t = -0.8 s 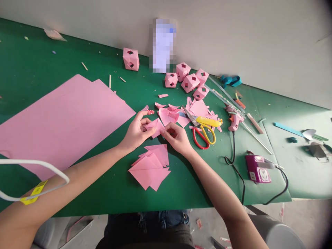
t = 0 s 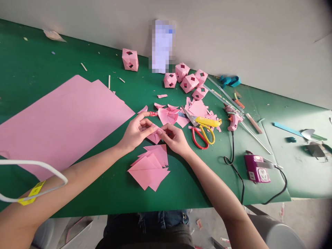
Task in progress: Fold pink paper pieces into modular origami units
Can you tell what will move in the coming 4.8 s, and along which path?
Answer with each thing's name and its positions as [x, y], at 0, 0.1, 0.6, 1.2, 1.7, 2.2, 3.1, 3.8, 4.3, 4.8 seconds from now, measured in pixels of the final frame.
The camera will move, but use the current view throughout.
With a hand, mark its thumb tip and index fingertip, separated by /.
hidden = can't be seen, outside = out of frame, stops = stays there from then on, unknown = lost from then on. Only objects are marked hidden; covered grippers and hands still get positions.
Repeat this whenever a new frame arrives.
left hand: [159, 126]/[153, 116] [159, 127]/[153, 116] [160, 129]/[154, 116] [159, 126]/[152, 116] [156, 122]/[149, 115] [158, 124]/[152, 117] [159, 127]/[152, 117] [159, 133]/[157, 121] [159, 133]/[156, 124] [159, 129]/[153, 119]
right hand: [157, 130]/[161, 136] [158, 129]/[160, 134] [158, 129]/[161, 134] [159, 130]/[161, 132] [160, 127]/[160, 132] [159, 129]/[161, 133] [155, 134]/[158, 139] [161, 131]/[162, 133] [164, 130]/[164, 132] [167, 121]/[166, 131]

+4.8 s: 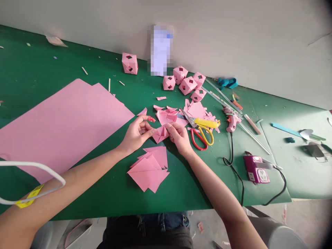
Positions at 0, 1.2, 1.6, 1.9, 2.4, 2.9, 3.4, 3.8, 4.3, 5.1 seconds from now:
small folded pink origami paper: [160, 134] [154, 138] [153, 136] [154, 136] [160, 135] [157, 139] [154, 135] [155, 137] stops
left hand: [159, 130]/[152, 121] [156, 129]/[149, 119] [153, 125]/[145, 117] [157, 127]/[151, 118] [158, 129]/[153, 121] [158, 130]/[152, 122] [153, 125]/[144, 120] [157, 130]/[152, 120] [154, 132]/[150, 118] [157, 130]/[153, 120]
right hand: [166, 123]/[165, 132] [161, 133]/[162, 135] [164, 133]/[165, 135] [161, 131]/[163, 134] [162, 128]/[164, 132] [159, 134]/[161, 136] [163, 130]/[165, 134] [158, 127]/[162, 133] [157, 130]/[164, 137] [157, 130]/[160, 135]

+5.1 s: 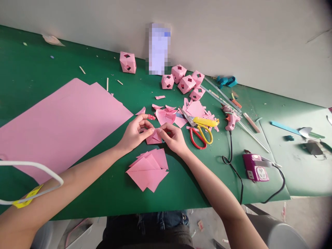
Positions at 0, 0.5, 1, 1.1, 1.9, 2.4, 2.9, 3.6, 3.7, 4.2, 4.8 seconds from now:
small folded pink origami paper: [154, 138] [151, 132] [151, 131] [151, 130] [157, 130] [162, 132] [161, 128] [159, 126] [160, 127] [159, 128] [161, 132]
left hand: [156, 129]/[152, 120] [153, 124]/[147, 115] [154, 123]/[148, 114] [154, 123]/[147, 115] [156, 124]/[149, 117] [162, 137]/[159, 125] [158, 129]/[152, 119] [157, 126]/[149, 115] [157, 127]/[150, 114] [156, 127]/[149, 115] [156, 128]/[151, 118]
right hand: [156, 129]/[159, 135] [156, 129]/[160, 135] [155, 129]/[158, 133] [158, 127]/[160, 132] [153, 132]/[158, 123] [168, 120]/[167, 129] [161, 129]/[162, 123] [162, 126]/[159, 121] [157, 128]/[158, 119] [156, 129]/[157, 120] [158, 129]/[157, 127]

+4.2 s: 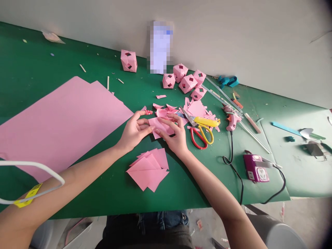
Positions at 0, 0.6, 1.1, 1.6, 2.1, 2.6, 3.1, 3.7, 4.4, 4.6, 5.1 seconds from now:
small folded pink origami paper: [160, 127] [162, 131] [163, 131] [161, 125] [158, 125] [157, 126] [156, 128] [158, 131] [157, 132] stops
right hand: [156, 129]/[157, 120] [158, 129]/[158, 127] [159, 129]/[158, 130] [163, 126]/[167, 117] [160, 127]/[165, 116] [161, 128]/[165, 127] [161, 127]/[164, 128] [159, 129]/[161, 131] [161, 127]/[158, 125] [157, 131]/[155, 126] [160, 127]/[158, 126]

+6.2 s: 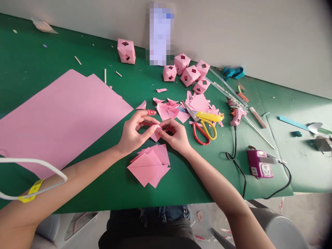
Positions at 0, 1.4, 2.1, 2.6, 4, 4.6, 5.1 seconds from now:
small folded pink origami paper: [156, 133] [159, 127] [159, 126] [158, 127] [161, 122] [156, 125] [157, 126]
left hand: [157, 127]/[154, 116] [158, 122]/[154, 111] [158, 124]/[153, 113] [156, 120]/[152, 112] [159, 124]/[155, 112] [157, 124]/[152, 113] [156, 125]/[154, 114]
right hand: [155, 129]/[159, 128] [158, 124]/[162, 125] [161, 121]/[163, 124] [161, 123]/[163, 125] [162, 121]/[166, 125] [156, 126]/[159, 126] [156, 128]/[159, 130]

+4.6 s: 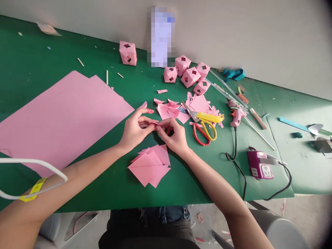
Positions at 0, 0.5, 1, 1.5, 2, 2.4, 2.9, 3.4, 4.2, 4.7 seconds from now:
right hand: [157, 127]/[159, 126] [157, 129]/[159, 130] [158, 124]/[161, 126] [160, 123]/[161, 122] [164, 125]/[165, 129] [164, 124]/[163, 123] [165, 123]/[165, 122] [160, 125]/[162, 130] [163, 122]/[163, 125] [161, 125]/[161, 129]

